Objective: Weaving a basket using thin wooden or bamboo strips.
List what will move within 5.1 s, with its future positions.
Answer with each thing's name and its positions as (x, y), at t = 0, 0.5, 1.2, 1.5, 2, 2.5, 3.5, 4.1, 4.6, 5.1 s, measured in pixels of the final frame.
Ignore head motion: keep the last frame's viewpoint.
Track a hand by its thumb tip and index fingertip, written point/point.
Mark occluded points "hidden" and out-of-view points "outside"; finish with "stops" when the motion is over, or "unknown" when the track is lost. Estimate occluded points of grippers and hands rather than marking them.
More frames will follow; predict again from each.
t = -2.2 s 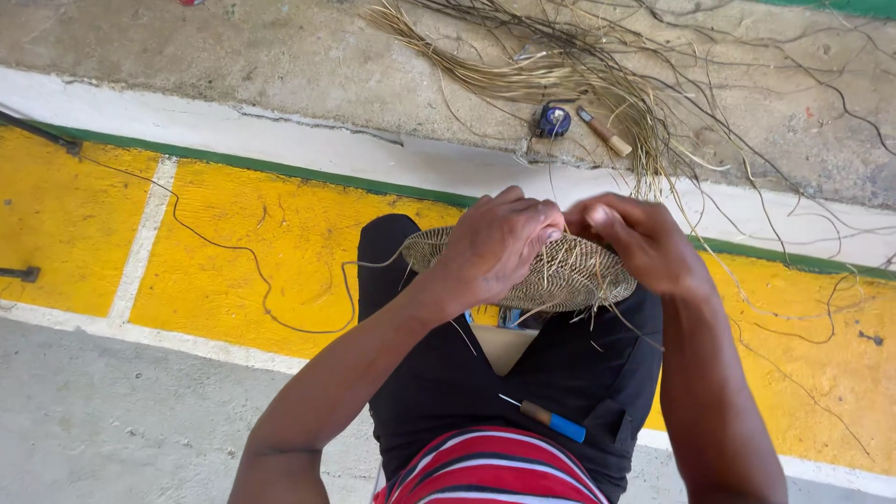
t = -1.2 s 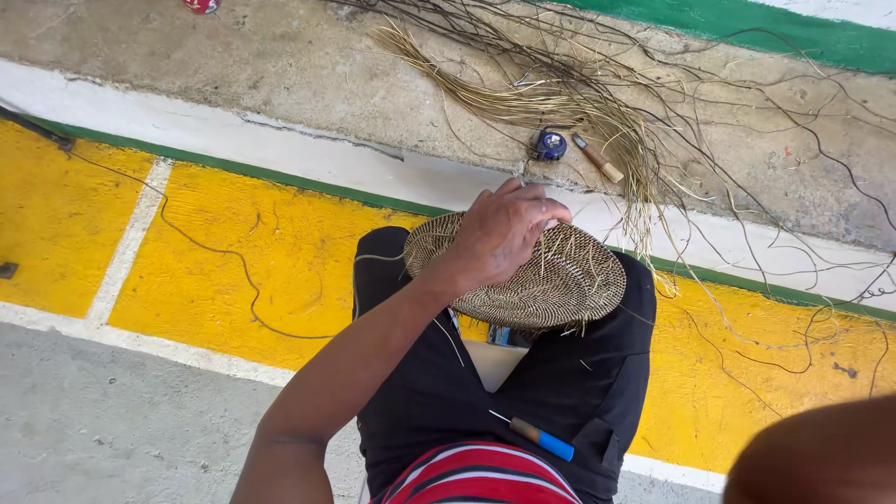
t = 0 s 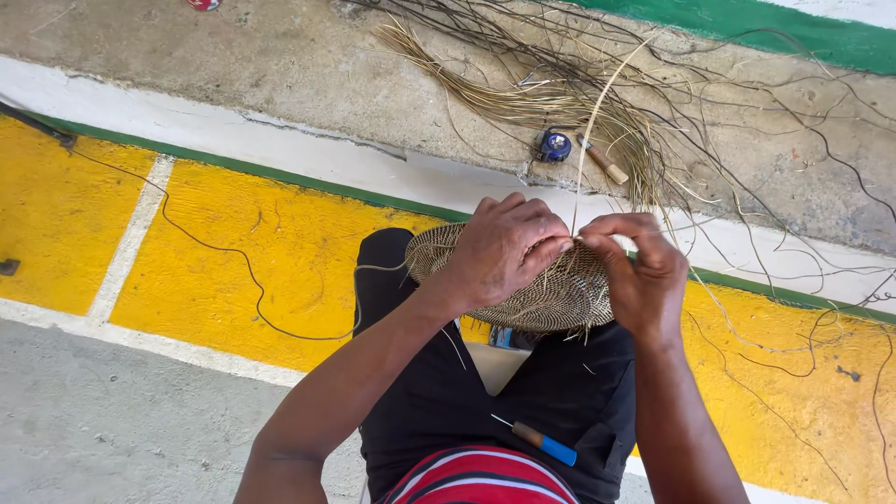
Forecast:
long pale weaving strip: (605, 95) (611, 120) (644, 80) (697, 76) (637, 109) (587, 372) (535, 193) (596, 276) (567, 171) (567, 157)
left hand: (567, 253)/(562, 241) (550, 236)/(554, 232) (551, 244)/(551, 235) (552, 245)/(551, 234) (550, 249)/(550, 239) (538, 276)/(576, 240) (547, 267)/(558, 254) (542, 267)/(559, 255) (548, 258)/(554, 251) (562, 254)/(561, 244)
right hand: (592, 240)/(597, 232) (588, 268)/(594, 265) (575, 257)/(585, 248) (573, 255)/(584, 247) (567, 260)/(579, 252) (573, 272)/(559, 263) (591, 84)/(569, 99) (563, 178)/(556, 189) outside (619, 239)/(611, 207)

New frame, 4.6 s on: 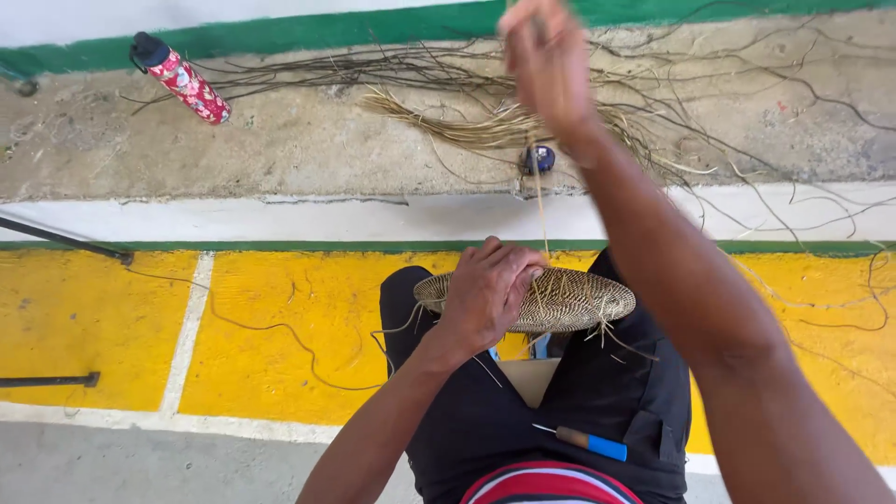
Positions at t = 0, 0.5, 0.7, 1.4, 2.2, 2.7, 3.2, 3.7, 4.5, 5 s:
long pale weaving strip: (539, 189) (532, 178) (533, 187) (560, 156) (633, 399) (568, 379) (536, 213) (655, 305) (576, 232) (534, 194)
left hand: (536, 272)/(540, 264) (546, 266)/(545, 257) (537, 247)/(538, 255) (532, 259)/(545, 247) (534, 273)/(553, 249) (530, 287)/(550, 267) (527, 284)/(554, 266) (536, 280)/(559, 263) (533, 248)/(537, 244) (529, 241)/(531, 255)
right hand: (525, 21)/(526, 32) (599, 239)/(584, 213) (570, 292)/(557, 287) (573, 272)/(576, 266) (568, 270)/(556, 247) (575, 154)/(571, 155) (537, 126)/(544, 146) (567, 232)/(554, 233) unknown

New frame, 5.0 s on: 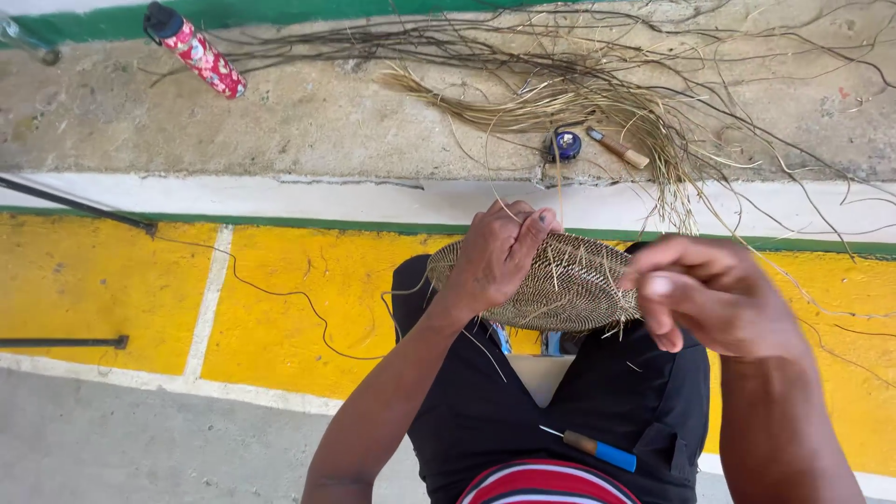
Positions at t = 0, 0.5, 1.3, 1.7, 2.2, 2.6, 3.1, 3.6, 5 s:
oval woven basket base: (536, 281) (536, 281) (532, 282) (533, 284) (530, 283) (529, 286) (539, 305) stops
long pale weaving strip: (559, 168) (570, 119) (585, 110) (580, 112) (581, 122) (597, 145) (560, 388) (639, 396) hidden
left hand: (550, 218)/(552, 233) (554, 247)/(560, 227) (559, 254)/(557, 228) (546, 247)/(560, 228) (549, 248)/(560, 230) (548, 259)/(561, 237) (548, 303)/(568, 275) (545, 298)/(564, 277) (532, 265)/(542, 259)
right hand: (632, 285)/(612, 281) (597, 247)/(603, 239) (571, 255)/(575, 239) (568, 257)/(570, 241) (565, 258)/(566, 244) (573, 265)/(571, 250) (579, 285)/(565, 276) (565, 251)/(556, 250) unknown

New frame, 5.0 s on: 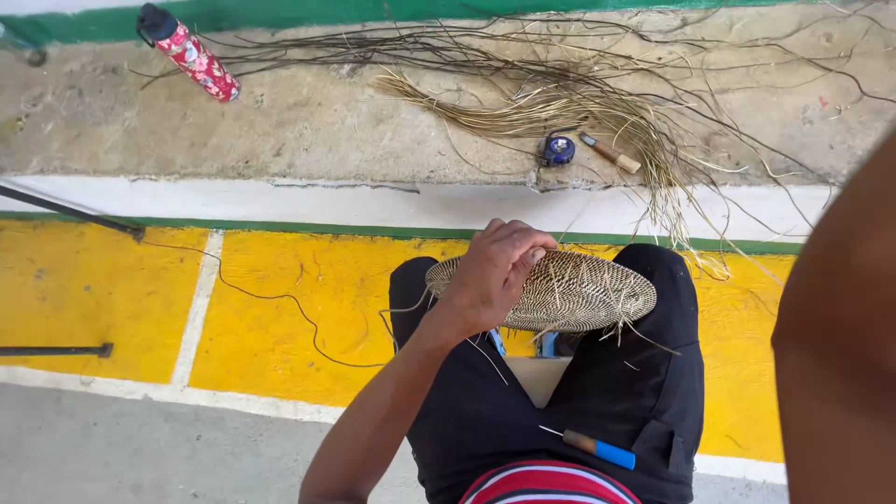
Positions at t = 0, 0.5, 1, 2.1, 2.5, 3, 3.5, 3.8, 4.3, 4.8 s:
oval woven basket base: (540, 290) (533, 274) (532, 278) (528, 280) (521, 274) (525, 277) (533, 294) stops
long pale weaving strip: hidden (557, 121) (581, 97) (585, 147) (726, 299) (708, 309) (635, 384) (635, 378) (619, 373) (686, 355)
left hand: (541, 250)/(551, 244) (548, 234)/(556, 223) (559, 251)/(559, 227) (546, 243)/(558, 227) (555, 254)/(574, 233) (553, 262)/(573, 239) (555, 302)/(579, 269) (554, 303)/(584, 270) (564, 302)/(587, 265) (560, 298)/(588, 276)

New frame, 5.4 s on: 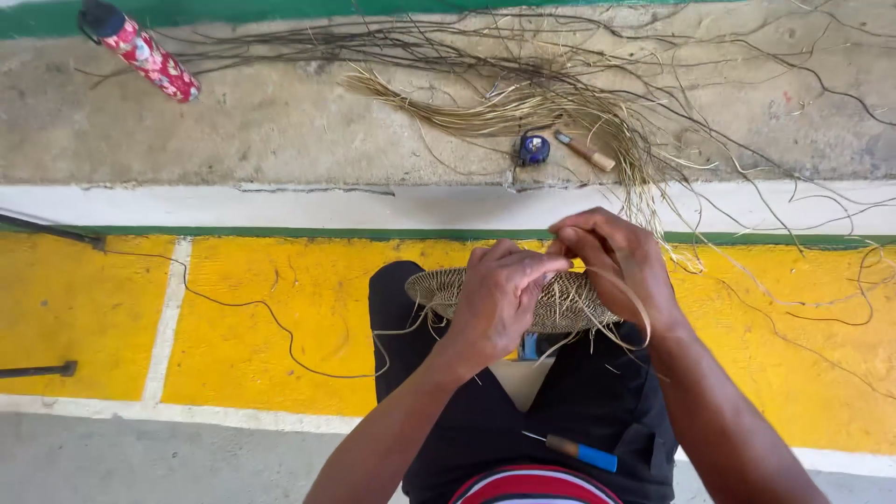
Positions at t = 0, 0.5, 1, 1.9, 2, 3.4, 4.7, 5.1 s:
long pale weaving strip: (633, 301) (606, 239) (568, 153) (566, 139) (563, 144) (684, 293) (613, 383) (591, 404)
left hand: (545, 274)/(566, 259) (532, 267)/(553, 256) (533, 256)/(547, 248) (533, 254)/(545, 240) (539, 259)/(545, 240) (532, 256)/(547, 238) (535, 300)/(560, 267) (539, 297)/(538, 284)

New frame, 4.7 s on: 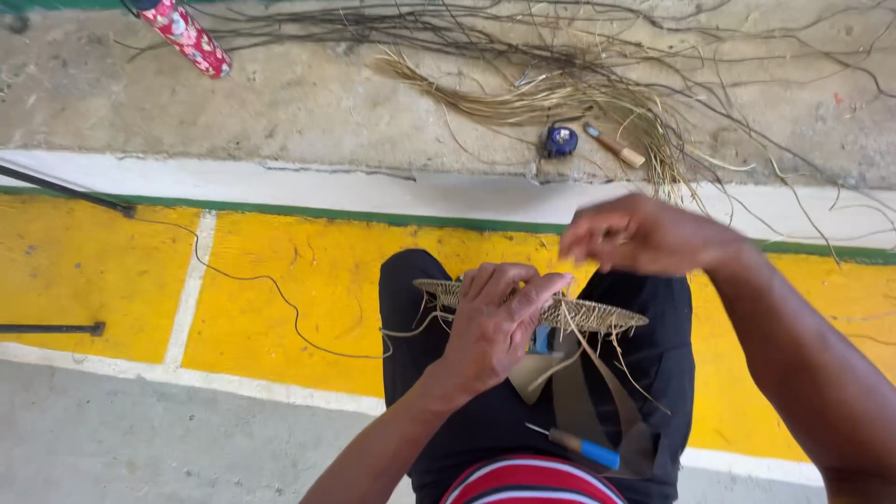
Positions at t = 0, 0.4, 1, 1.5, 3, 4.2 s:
oval woven basket base: (532, 305) (529, 299) (527, 293) (525, 295) (520, 303) (507, 312)
long pale weaving strip: (616, 392) (593, 411) (648, 338) (641, 371) (591, 232) (591, 241)
left hand: (539, 302)/(567, 271) (543, 300)/(543, 287) (558, 283)/(558, 272) (557, 285)/(551, 274) (544, 297)/(541, 284) (495, 280)/(482, 290)
right hand: (583, 230)/(570, 229) (562, 255)/(556, 240) (574, 271)/(554, 268) (573, 278)/(569, 281) (574, 289)/(587, 282) (565, 309)/(546, 286)

